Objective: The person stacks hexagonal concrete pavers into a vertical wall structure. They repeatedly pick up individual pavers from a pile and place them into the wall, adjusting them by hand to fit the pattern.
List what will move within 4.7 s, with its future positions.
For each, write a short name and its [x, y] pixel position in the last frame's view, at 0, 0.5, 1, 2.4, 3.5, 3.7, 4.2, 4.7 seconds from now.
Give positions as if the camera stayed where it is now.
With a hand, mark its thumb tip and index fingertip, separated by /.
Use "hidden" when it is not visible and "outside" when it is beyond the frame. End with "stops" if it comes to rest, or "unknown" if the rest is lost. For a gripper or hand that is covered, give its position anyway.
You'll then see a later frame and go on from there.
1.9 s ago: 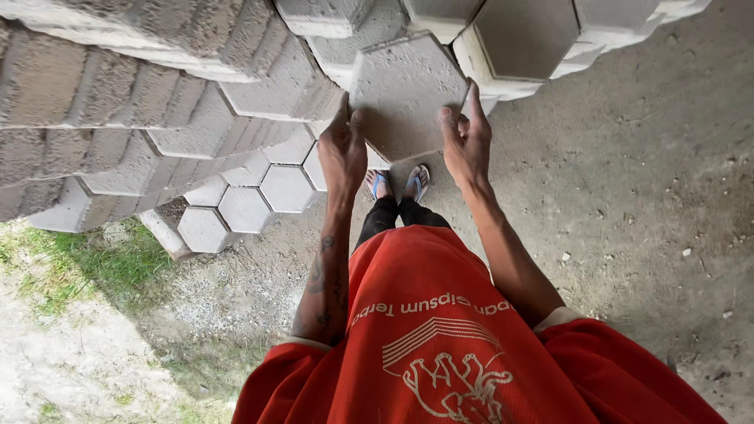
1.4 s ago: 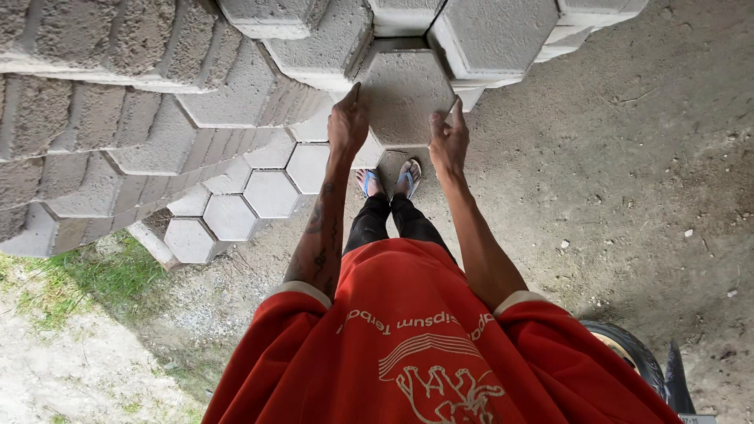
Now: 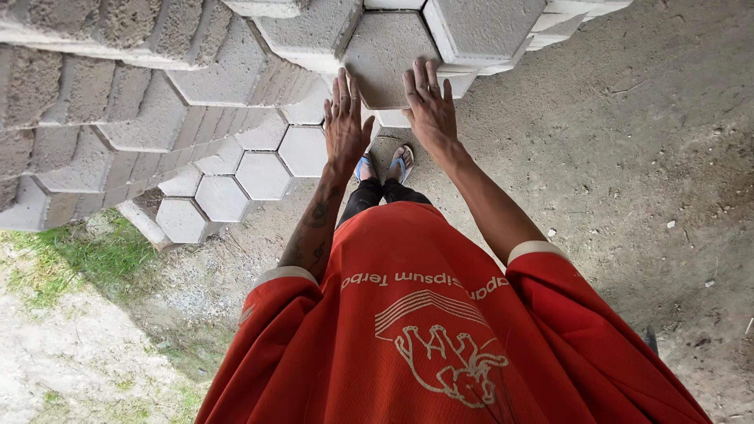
gray hexagonal concrete paver: [265, 5] [265, 5] [265, 5] outside [390, 71] [391, 70] [393, 49] [394, 55]
left hand: [373, 120]/[353, 79] [368, 132]/[353, 104] [329, 110]/[322, 92] [257, 33]/[245, 21] [352, 65]/[346, 53] [389, 112]/[356, 59] [360, 96]/[374, 56] [367, 112]/[373, 66]
right hand: [403, 114]/[407, 70] [406, 119]/[407, 79] [383, 95]/[382, 70] outside [426, 77]/[446, 61] [391, 121]/[434, 75] [415, 105]/[413, 66] [409, 113]/[415, 69]

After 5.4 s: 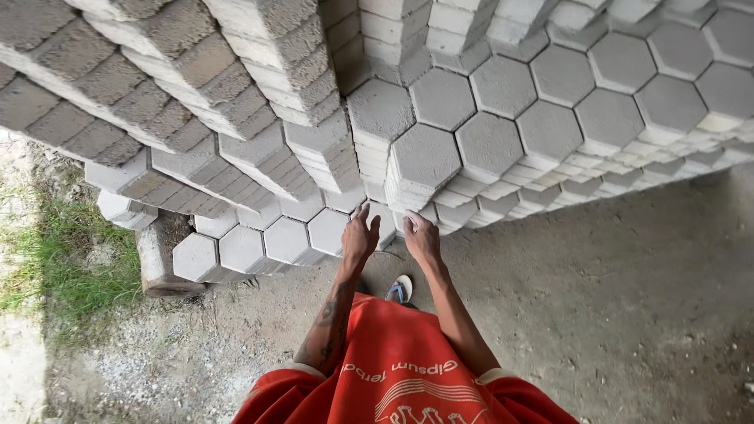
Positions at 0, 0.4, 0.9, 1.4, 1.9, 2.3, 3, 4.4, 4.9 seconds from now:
gray hexagonal concrete paver: hidden outside outside outside outside outside [274, 10] [366, 204] [368, 197]
left hand: [379, 218]/[370, 204] [303, 160]/[308, 143] outside outside outside outside [203, 27]/[193, 0] [348, 203]/[340, 197] [349, 198]/[351, 200]
right hand: [407, 218]/[404, 211] [358, 180]/[357, 174] outside outside outside outside [306, 2]/outside [383, 213]/[391, 209] [382, 208]/[384, 206]

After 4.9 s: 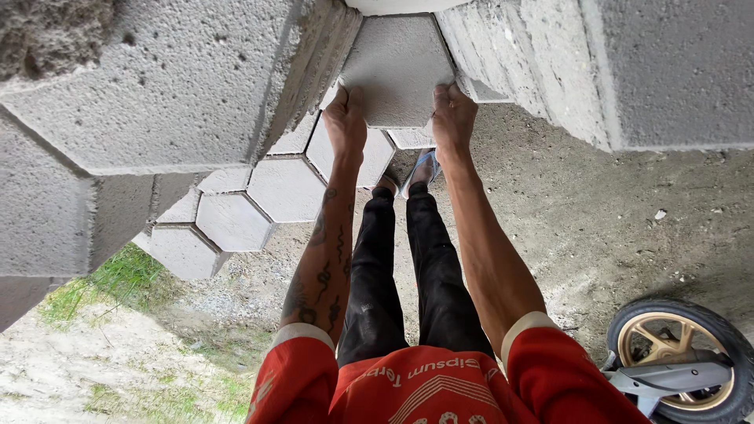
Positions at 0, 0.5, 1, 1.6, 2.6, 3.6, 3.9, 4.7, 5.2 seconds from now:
gray hexagonal concrete paver: [397, 71] [393, 68] [396, 49] stops
gray hexagonal concrete paver: hidden hidden hidden hidden hidden hidden [416, 417] [401, 117] [402, 111]
left hand: [357, 94]/[362, 93] [358, 100]/[361, 117] [352, 211]/[351, 192] unknown
right hand: [438, 93]/[437, 80] [435, 96]/[431, 103] [422, 207]/[426, 187] unknown

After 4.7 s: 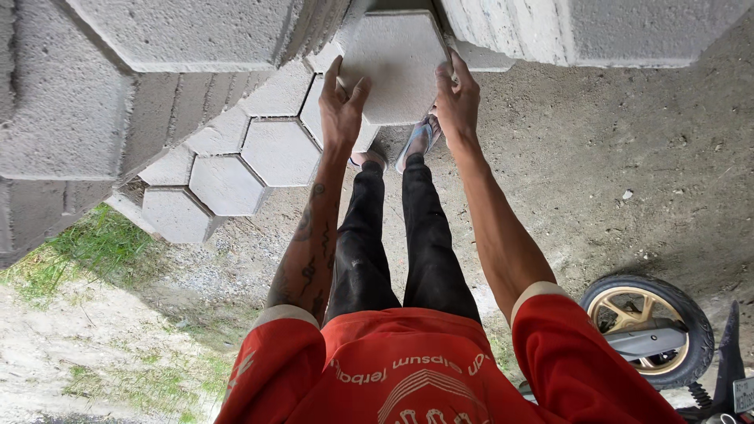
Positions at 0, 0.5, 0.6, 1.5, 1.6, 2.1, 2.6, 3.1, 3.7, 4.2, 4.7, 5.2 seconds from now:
gray hexagonal concrete paver: [395, 66] [394, 67] [391, 63] [395, 37] [397, 36] [389, 31] stops
left hand: [371, 76]/[340, 53] [378, 119]/[379, 82] [377, 113]/[377, 74] [375, 98]/[376, 57] [377, 101]/[378, 60] [372, 146]/[362, 108] [380, 297]/[371, 268] outside unknown
right hand: [439, 65]/[446, 48] [409, 116]/[408, 78] [408, 109]/[408, 70] [404, 105]/[414, 52] [403, 106]/[416, 56] [420, 162]/[434, 125] [399, 277]/[407, 236] [316, 365]/[321, 262] unknown

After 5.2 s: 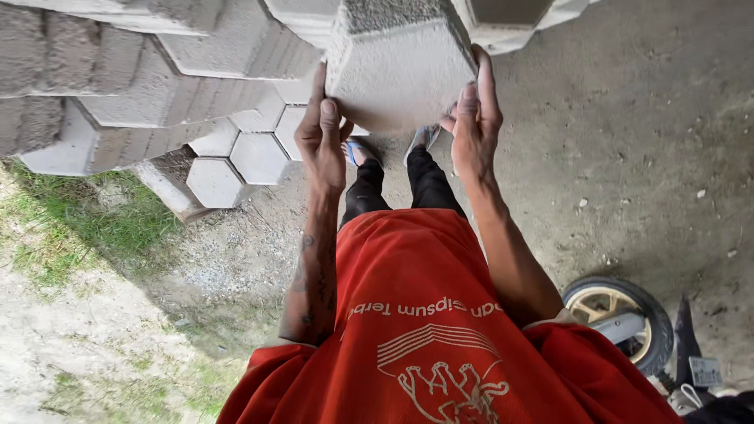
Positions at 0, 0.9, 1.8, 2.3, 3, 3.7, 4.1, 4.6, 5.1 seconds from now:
gray hexagonal concrete paver: [398, 68] [394, 54] [392, 31] stops
left hand: [329, 104]/[322, 70] [371, 59]/[356, 41] [379, 77]/[382, 44] [380, 71]/[379, 43] [385, 77]/[384, 49] [380, 80]/[377, 49] [307, 67]/[303, 45] outside outside
right hand: [471, 89]/[482, 50] [420, 62]/[434, 48] [400, 76]/[405, 48] [402, 85]/[407, 50] [402, 87]/[410, 50] [414, 82]/[414, 61] [392, 35]/[380, 15] outside outside

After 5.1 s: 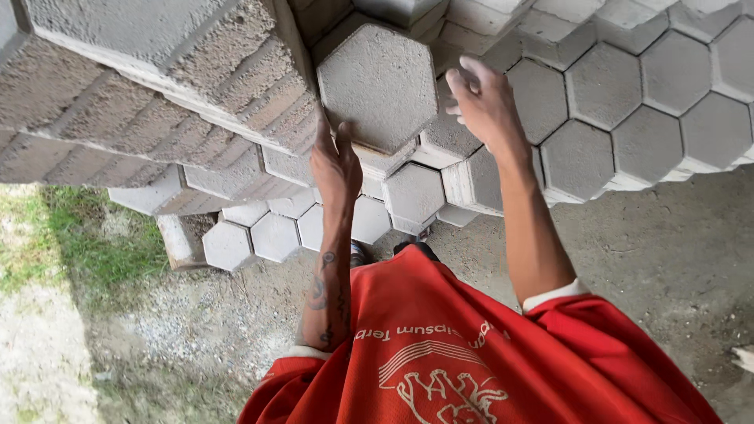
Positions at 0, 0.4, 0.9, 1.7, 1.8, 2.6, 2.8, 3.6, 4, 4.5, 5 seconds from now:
gray hexagonal concrete paver: [377, 87] [376, 95] [402, 187] [419, 209] [418, 206] [420, 191] [422, 188] [423, 197] stops
left hand: [344, 126]/[316, 100] [343, 128]/[324, 119] [355, 209]/[350, 181] [401, 205]/[391, 191] [399, 203]/[388, 189] [401, 218]/[413, 195] [399, 213]/[415, 189] [409, 224]/[415, 201] [409, 226]/[416, 203] [407, 212]/[406, 198] [356, 136]/[344, 127]
right hand: [452, 72]/[462, 56] [419, 60]/[415, 50] [447, 207]/[460, 184] [444, 216]/[451, 210] [444, 213]/[451, 207] [420, 223]/[429, 200] [418, 224]/[430, 198] [426, 235]/[432, 207] [426, 236]/[433, 209] [428, 213]/[429, 199] [415, 84]/[417, 74]

